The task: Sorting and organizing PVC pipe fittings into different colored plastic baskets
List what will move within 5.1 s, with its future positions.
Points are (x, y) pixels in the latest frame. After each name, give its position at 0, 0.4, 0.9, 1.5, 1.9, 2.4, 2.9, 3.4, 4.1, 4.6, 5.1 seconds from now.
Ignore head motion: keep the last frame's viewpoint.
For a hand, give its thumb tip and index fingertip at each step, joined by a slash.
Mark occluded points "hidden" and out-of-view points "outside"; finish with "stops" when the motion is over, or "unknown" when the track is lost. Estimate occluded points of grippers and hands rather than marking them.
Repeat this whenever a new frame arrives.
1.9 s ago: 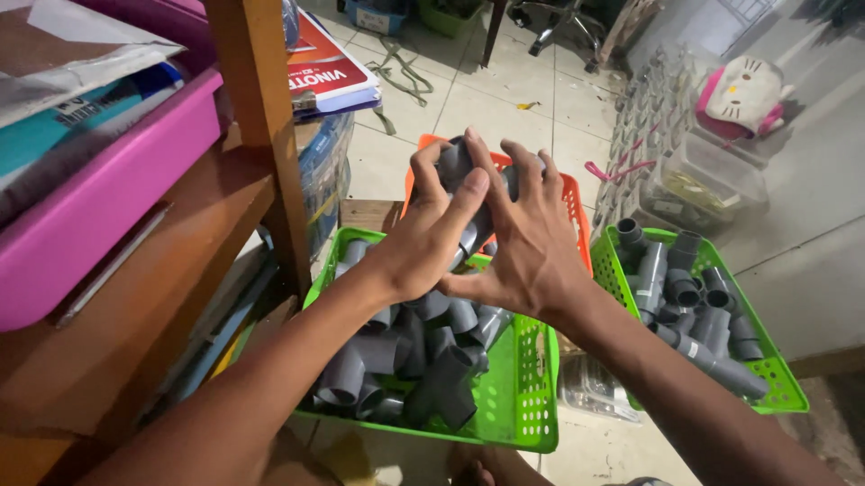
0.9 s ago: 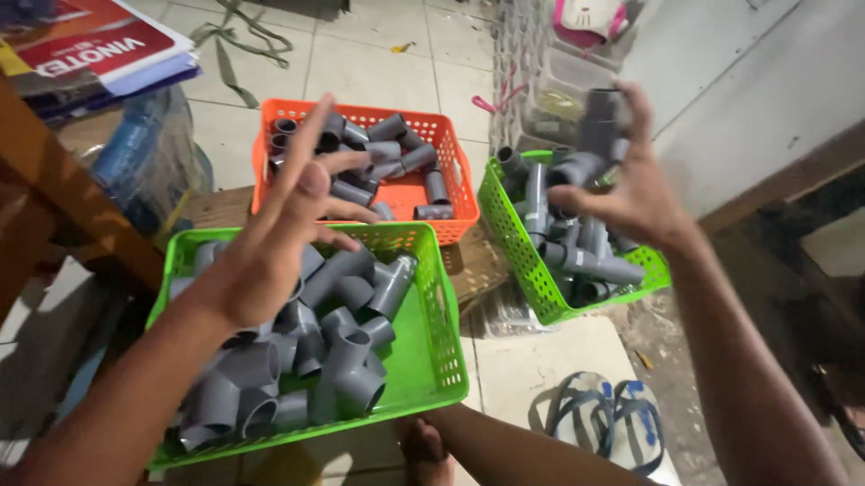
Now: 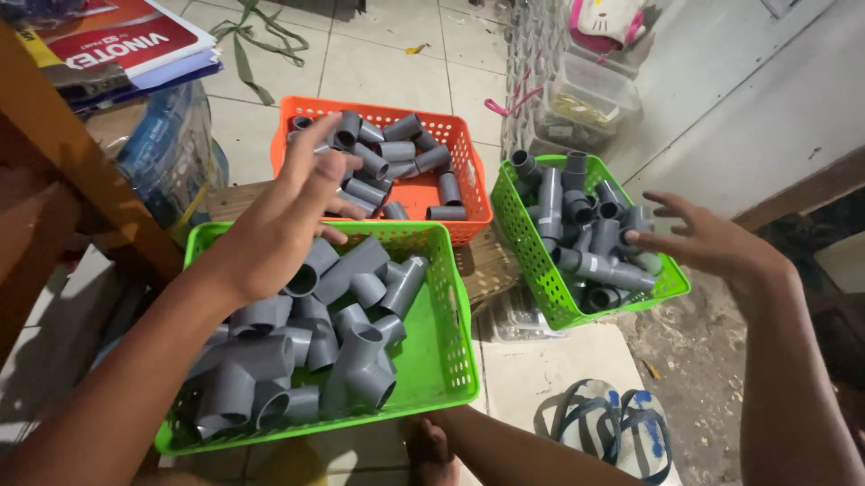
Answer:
gray PVC tee fitting: (358, 367) (358, 367) (358, 367) (358, 367) (350, 377) (355, 331) (364, 257) (291, 172) (306, 189) (293, 184) (279, 168)
short gray PVC pipe piece: hidden hidden hidden hidden hidden hidden hidden hidden hidden (363, 84) (307, 111)
left hand: (333, 162)/(342, 116) (339, 204)/(342, 178) (322, 200)/(330, 183) (312, 199)/(320, 183) (319, 202)/(327, 184) (355, 229)/(370, 218) (378, 250)/(387, 226) (282, 136)/(289, 140) (323, 172)/(321, 148) (307, 173)/(310, 159) (291, 150)/(269, 112)
right hand: (632, 240)/(643, 196) (453, 272)/(424, 193) (327, 384)/(313, 328) (367, 406)/(336, 352) (367, 366)/(333, 336) (369, 312)/(355, 269) (409, 253)/(410, 209) (389, 170)/(386, 159) (374, 179)/(388, 160) (379, 76)/(379, 69) (318, 103)/(301, 89)

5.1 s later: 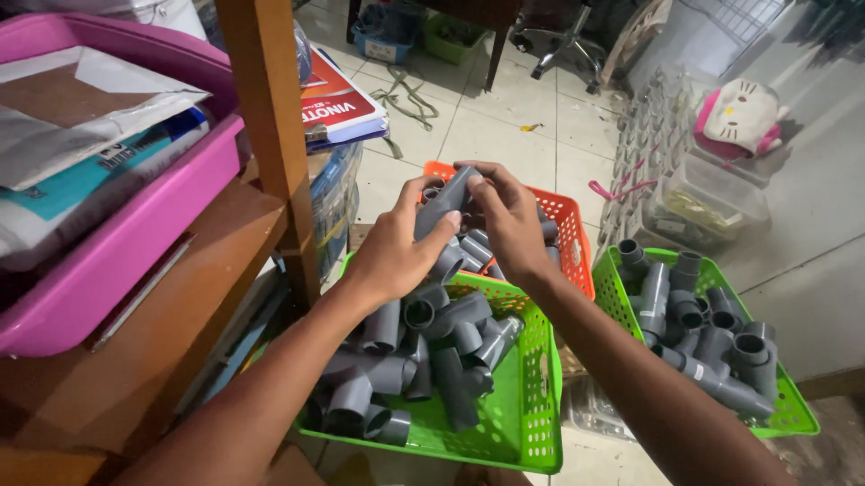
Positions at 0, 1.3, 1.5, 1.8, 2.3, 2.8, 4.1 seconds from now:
gray PVC tee fitting: (435, 227) (423, 222) (409, 212) (400, 207) (391, 215) (401, 225) (371, 198)
short gray PVC pipe piece: (461, 185) (417, 178) (392, 171) (374, 170) (377, 182) (381, 185) (320, 174)
short gray PVC pipe piece: hidden hidden (462, 189) (453, 189) (439, 202) (429, 195) (376, 154)
left hand: (453, 217)/(437, 184) (422, 197)/(410, 161) (403, 192)/(379, 162) (387, 188)/(353, 165) (434, 189)/(354, 178) (430, 169)/(378, 189) (362, 133)/(311, 169)
right hand: (473, 181)/(460, 167) (474, 255)/(489, 244) (474, 202)/(472, 184) (474, 188)/(461, 179) (462, 187)/(422, 188) (483, 250)/(492, 246) (435, 252)/(443, 232)

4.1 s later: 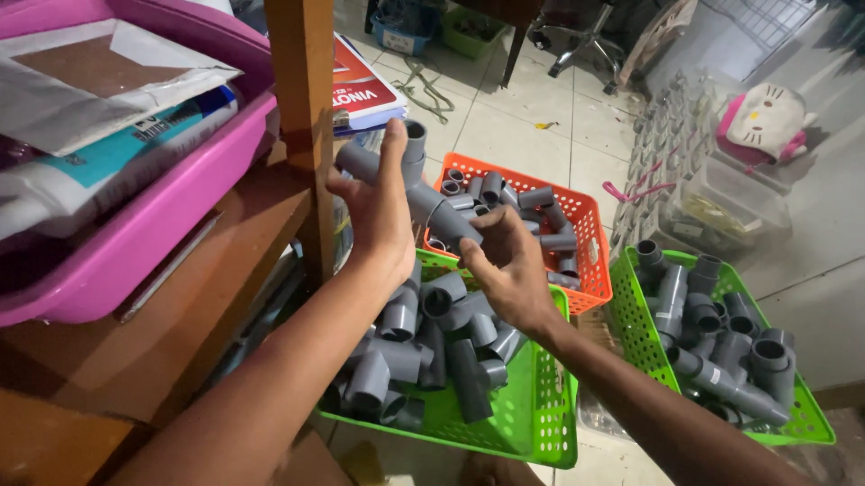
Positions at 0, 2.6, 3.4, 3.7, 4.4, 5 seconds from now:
gray PVC tee fitting: (406, 185) (687, 335) stops
gray PVC tee fitting: (473, 378) (473, 378) (473, 378) (473, 385) (470, 387) (491, 367)
short gray PVC pipe piece: (354, 159) (661, 303) stops
short gray PVC pipe piece: (412, 140) (725, 325) stops
short gray PVC pipe piece: (458, 231) hidden (694, 380) stops
right hand: (461, 244)/(469, 223) (582, 349)/(577, 297) (465, 416)/(468, 363) (494, 402)/(476, 360) (491, 414)/(492, 382) (504, 389)/(501, 350)

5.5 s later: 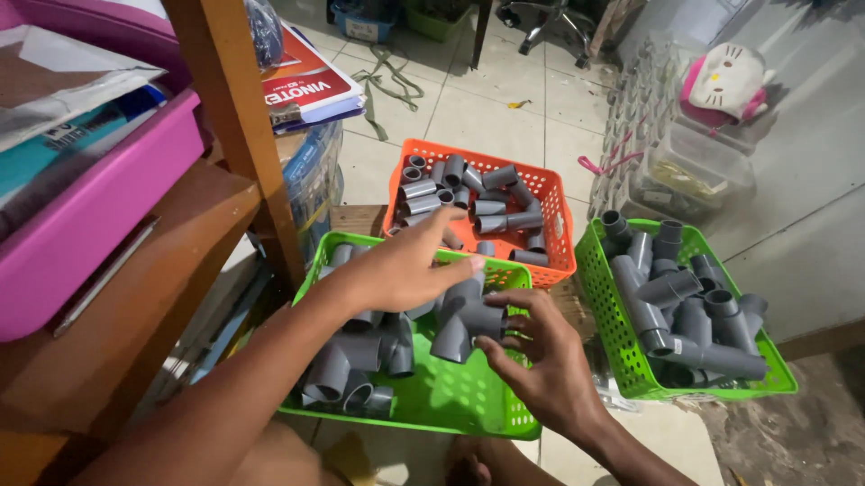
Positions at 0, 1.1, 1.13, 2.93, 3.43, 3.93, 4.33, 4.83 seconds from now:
gray PVC tee fitting: (464, 317) (443, 248) (446, 250) (421, 96) (455, 57) (430, 136) (422, 125) (413, 148)
left hand: (482, 262)/(461, 216) (457, 179)/(439, 212) (458, 178)/(441, 219) (410, 89)/(420, 101) (454, 24)/(470, 53) (438, 104)/(438, 137) (434, 105)/(436, 134) (427, 128)/(419, 152)
right hand: (481, 342)/(489, 305) (566, 311)/(573, 251) (568, 308)/(574, 247) unknown

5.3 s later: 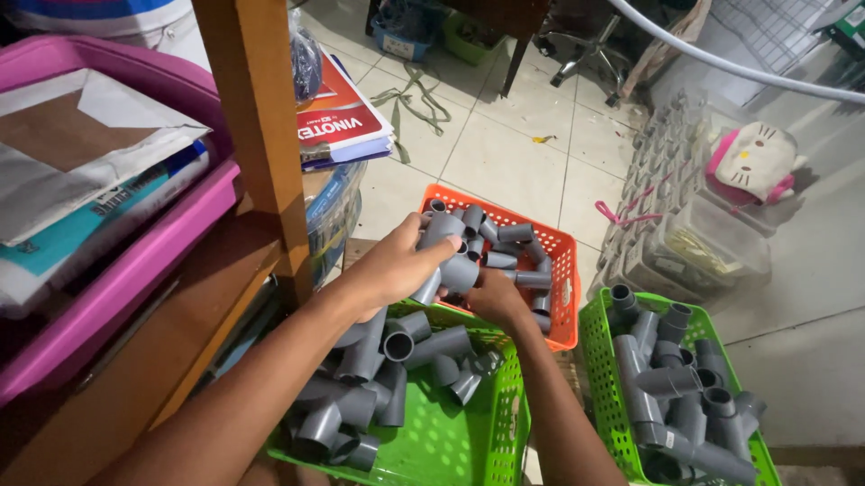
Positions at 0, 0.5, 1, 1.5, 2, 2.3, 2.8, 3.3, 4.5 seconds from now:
gray PVC tee fitting: (445, 258) (441, 256) (438, 253) (437, 256) (436, 270) (438, 285) (432, 273) (420, 263) (416, 245)
short gray PVC pipe piece: hidden hidden hidden hidden (493, 238) (475, 246) (456, 230) (431, 218) (403, 196)
left hand: (457, 240)/(437, 234) (450, 233)/(433, 231) (443, 233)/(426, 232) (444, 235)/(426, 234) (457, 260)/(445, 240) (463, 271)/(455, 237) (451, 245)/(451, 215) (451, 239)/(437, 208) (425, 218)/(396, 192)
right hand: (464, 294)/(461, 288) (438, 291)/(446, 280) (440, 299)/(446, 281) (435, 299)/(455, 296) (515, 232)/(501, 216) (488, 236)/(475, 214) (446, 261)/(449, 250) (433, 289)/(442, 247) (482, 256)/(485, 237)

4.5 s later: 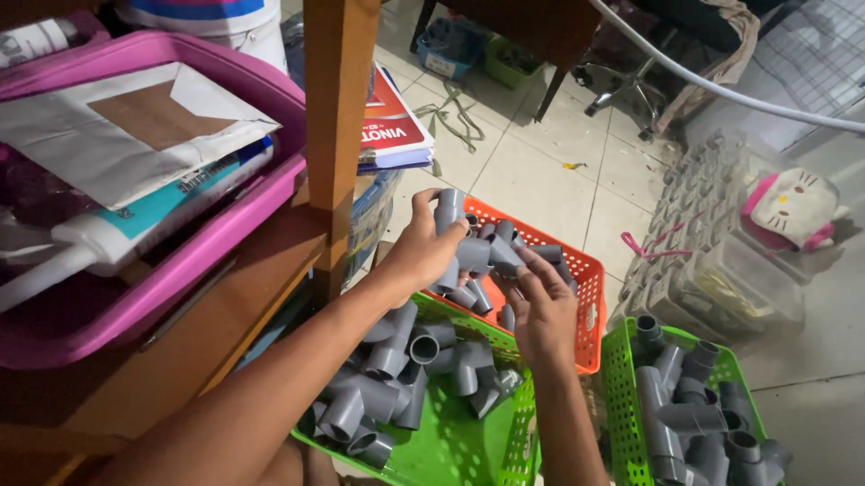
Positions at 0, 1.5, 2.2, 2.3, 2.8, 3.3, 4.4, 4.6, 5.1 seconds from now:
gray PVC tee fitting: (457, 251) (455, 245) (441, 233) (442, 232) (442, 217) (438, 217) (466, 225) (468, 225) (474, 231)
short gray PVC pipe piece: (670, 467) (670, 467) (670, 467) (670, 467) (670, 467) (670, 467) (467, 286) (462, 283) (473, 300)
short gray PVC pipe piece: (450, 204) (458, 205) (431, 190) (430, 188) (419, 174) (408, 176) (440, 179) (445, 178) (452, 174)
short gray PVC pipe piece: (506, 257) (508, 261) (483, 222) (484, 221) (486, 200) (479, 198) (509, 211) (512, 213) (523, 219)
short gray PVC pipe piece: hidden hidden hidden hidden hidden (485, 271) (485, 284) (484, 282) (489, 298)
left hand: (471, 226)/(442, 199) (512, 250)/(460, 192) (479, 195)/(420, 190) (474, 190)/(419, 189) (476, 187)/(448, 196) (476, 186)/(432, 197) (505, 209)/(458, 195) (516, 211)/(467, 199) (511, 223)/(470, 209)
right hand: (516, 270)/(520, 251) (534, 277)/(532, 244) (477, 303)/(475, 281) (475, 307)/(476, 280) (475, 300)/(481, 296) (484, 278)/(495, 270) (473, 294)/(498, 282) (467, 293)/(495, 283) (508, 282)/(485, 289)

